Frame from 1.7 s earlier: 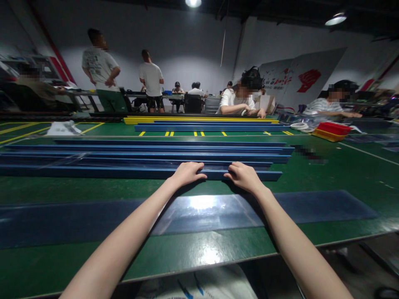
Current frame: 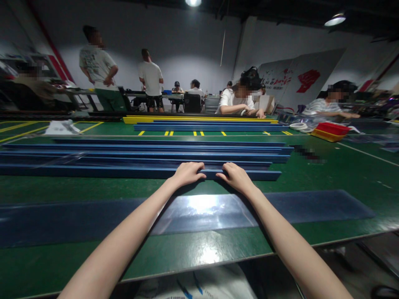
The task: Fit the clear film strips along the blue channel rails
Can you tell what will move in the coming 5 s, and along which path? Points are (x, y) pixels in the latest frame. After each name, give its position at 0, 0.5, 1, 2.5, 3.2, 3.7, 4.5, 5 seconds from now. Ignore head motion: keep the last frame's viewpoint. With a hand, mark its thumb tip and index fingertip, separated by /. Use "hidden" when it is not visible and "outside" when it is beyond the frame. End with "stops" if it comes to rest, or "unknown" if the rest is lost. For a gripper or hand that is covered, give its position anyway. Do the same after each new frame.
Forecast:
long blue channel rail: (110, 169) (110, 169) (111, 169) (127, 170) (127, 169) (128, 169) (139, 170) (142, 170)
right hand: (217, 174)/(223, 174) (217, 174)/(223, 174) (215, 174)/(218, 172) (234, 172)/(237, 174) (217, 175)/(220, 173) (218, 173)/(221, 173) (229, 173)/(232, 175) (233, 173)/(236, 175)

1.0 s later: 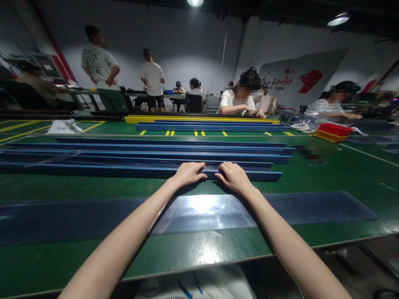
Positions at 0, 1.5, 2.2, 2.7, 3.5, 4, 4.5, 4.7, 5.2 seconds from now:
long blue channel rail: (112, 169) (128, 169) (128, 169) (129, 169) (140, 170) (143, 169) stops
right hand: (216, 174)/(219, 173) (235, 172)/(238, 174) (218, 175)/(221, 173) (219, 174)/(222, 174) (230, 173)/(233, 175) (234, 173)/(237, 176) stops

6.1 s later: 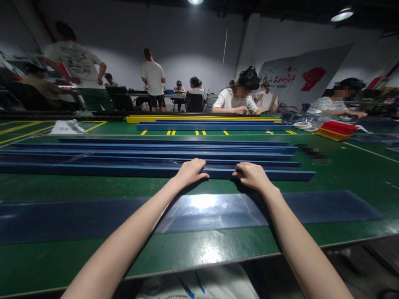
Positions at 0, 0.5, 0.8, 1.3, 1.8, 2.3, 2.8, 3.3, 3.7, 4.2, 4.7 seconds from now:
long blue channel rail: (146, 169) (146, 169) (146, 169) (146, 170) (146, 170) (146, 169) (146, 169) (145, 170) (154, 169) (163, 169) (164, 170)
right hand: (235, 173)/(239, 175) (235, 173)/(239, 175) (235, 173)/(239, 175) (234, 173)/(238, 175) (227, 174)/(230, 172) (225, 173)/(228, 171) (218, 172)/(221, 173) (219, 171)/(222, 173) (229, 171)/(231, 173) (237, 172)/(239, 174) (222, 174)/(227, 173)

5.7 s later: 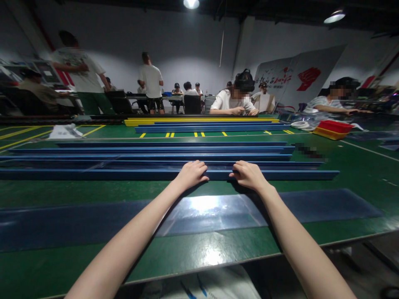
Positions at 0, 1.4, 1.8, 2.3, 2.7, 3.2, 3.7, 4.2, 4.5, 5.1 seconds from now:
right hand: (230, 173)/(234, 174) (224, 177)/(224, 173) (224, 177)/(223, 172) (224, 177)/(222, 171) (224, 177)/(221, 170) (224, 177)/(222, 170) (224, 176)/(223, 173) (224, 177)/(226, 175) (223, 177)/(226, 175) (220, 173)/(223, 174)

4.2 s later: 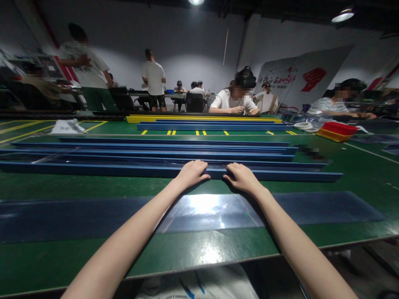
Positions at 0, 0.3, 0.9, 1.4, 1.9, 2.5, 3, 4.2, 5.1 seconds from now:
long blue channel rail: (174, 169) (174, 169) (174, 170) (173, 170) (176, 169) (186, 170) (186, 169) (199, 170) (198, 170)
right hand: (225, 176)/(227, 174) (224, 176)/(227, 174) (221, 172)/(224, 174) (223, 171)/(226, 174) (225, 171)/(227, 174) (237, 172)/(239, 174) (219, 173)/(225, 172) (234, 171)/(238, 172) (226, 171)/(230, 173)

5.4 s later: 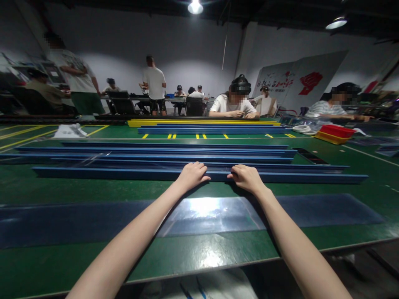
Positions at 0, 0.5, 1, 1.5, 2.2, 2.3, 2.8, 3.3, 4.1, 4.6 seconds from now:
right hand: (229, 174)/(233, 177) (227, 176)/(229, 175) (225, 177)/(226, 175) (225, 177)/(226, 175) (225, 177)/(226, 174) (225, 177)/(226, 174) (225, 177)/(225, 174) (225, 177)/(225, 174) (225, 177)/(227, 176) (220, 175)/(224, 176)

